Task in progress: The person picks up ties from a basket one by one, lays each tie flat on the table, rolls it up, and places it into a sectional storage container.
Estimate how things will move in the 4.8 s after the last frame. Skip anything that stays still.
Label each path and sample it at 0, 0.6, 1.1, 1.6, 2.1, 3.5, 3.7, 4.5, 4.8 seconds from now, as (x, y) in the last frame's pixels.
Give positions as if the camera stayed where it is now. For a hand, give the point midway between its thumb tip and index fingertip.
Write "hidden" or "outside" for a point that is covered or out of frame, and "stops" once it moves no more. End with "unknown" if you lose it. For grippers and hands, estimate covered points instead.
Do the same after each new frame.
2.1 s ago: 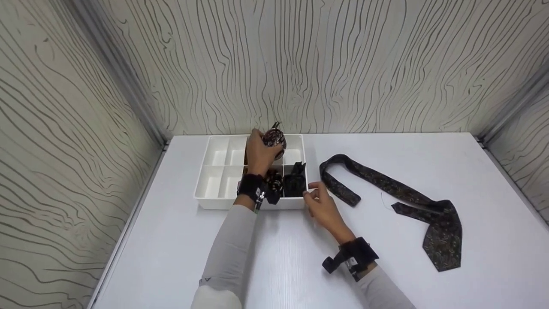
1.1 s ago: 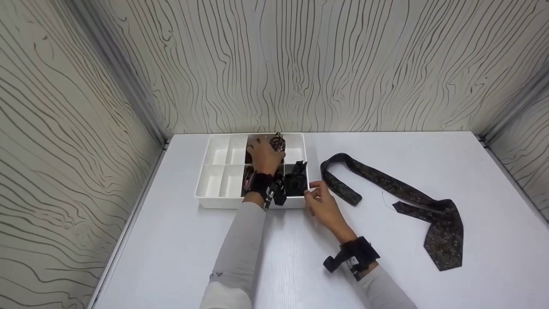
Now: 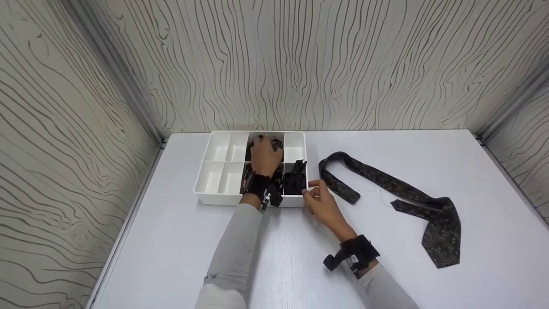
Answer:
dark floral tie: (402, 189) (401, 188) (396, 193) (366, 204) (354, 214) (335, 237) (335, 238) (333, 238) (357, 239)
left hand: (282, 154) (282, 163) (323, 218) (282, 235) (252, 235) (207, 229) (210, 230) (228, 228) (236, 230)
right hand: (311, 195) (344, 201) (324, 221) (385, 214) (439, 215) (454, 237) unknown

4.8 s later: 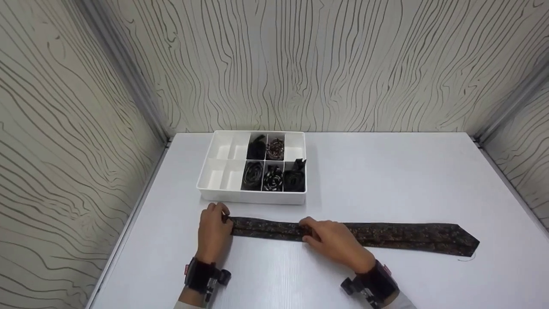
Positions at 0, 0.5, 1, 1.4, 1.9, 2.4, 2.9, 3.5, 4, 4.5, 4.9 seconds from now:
left hand: (236, 225) (244, 232) (240, 238) (244, 238) (252, 237) (254, 240) (261, 242) (268, 243) (274, 246) (278, 245) (271, 241)
right hand: (310, 240) (299, 244) (278, 242) (251, 246) (256, 246) (258, 240) (262, 241) (271, 241) (275, 242) (281, 241) (287, 242)

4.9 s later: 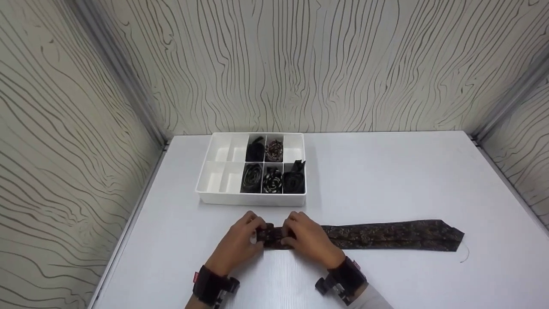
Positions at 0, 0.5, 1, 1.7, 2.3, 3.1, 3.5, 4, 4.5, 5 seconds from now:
dark floral tie: (357, 237) (356, 236) (358, 236) (356, 238) (353, 239) (349, 240) stops
left hand: (271, 244) (273, 247) (283, 249) (289, 250) (294, 253) (294, 252) (293, 252) (295, 253) stops
right hand: (288, 245) (282, 246) (283, 247) (290, 250) (293, 252) (292, 251) (293, 251) (293, 251) (296, 252) (298, 254)

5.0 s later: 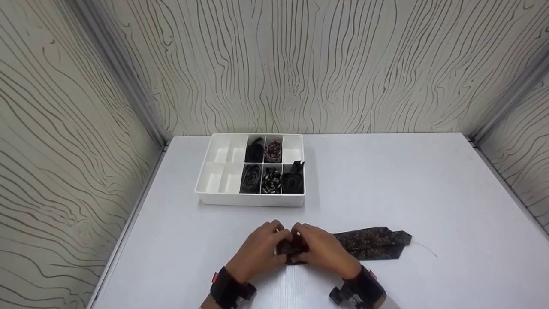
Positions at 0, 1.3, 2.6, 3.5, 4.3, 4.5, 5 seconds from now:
dark floral tie: (345, 243) (343, 243) (304, 249) stops
left hand: (296, 256) (301, 256) (307, 254) stops
right hand: (297, 254) (298, 254) (305, 253) (310, 252) stops

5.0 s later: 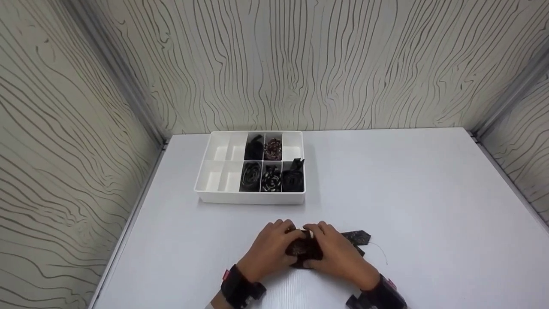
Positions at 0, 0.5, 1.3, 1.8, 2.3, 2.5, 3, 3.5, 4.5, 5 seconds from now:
dark floral tie: (305, 249) (305, 241) (307, 246) (309, 250) (310, 251) (310, 248) (304, 239) (296, 235) (289, 193) (292, 144)
left hand: (307, 254) (305, 249) (310, 254) (313, 256) (317, 255) (318, 246) (310, 232) (305, 233) (297, 200) (297, 150)
right hand: (311, 252) (324, 249) (314, 251) (313, 252) (314, 254) (317, 253) (316, 241) (308, 239) (320, 202) (309, 193)

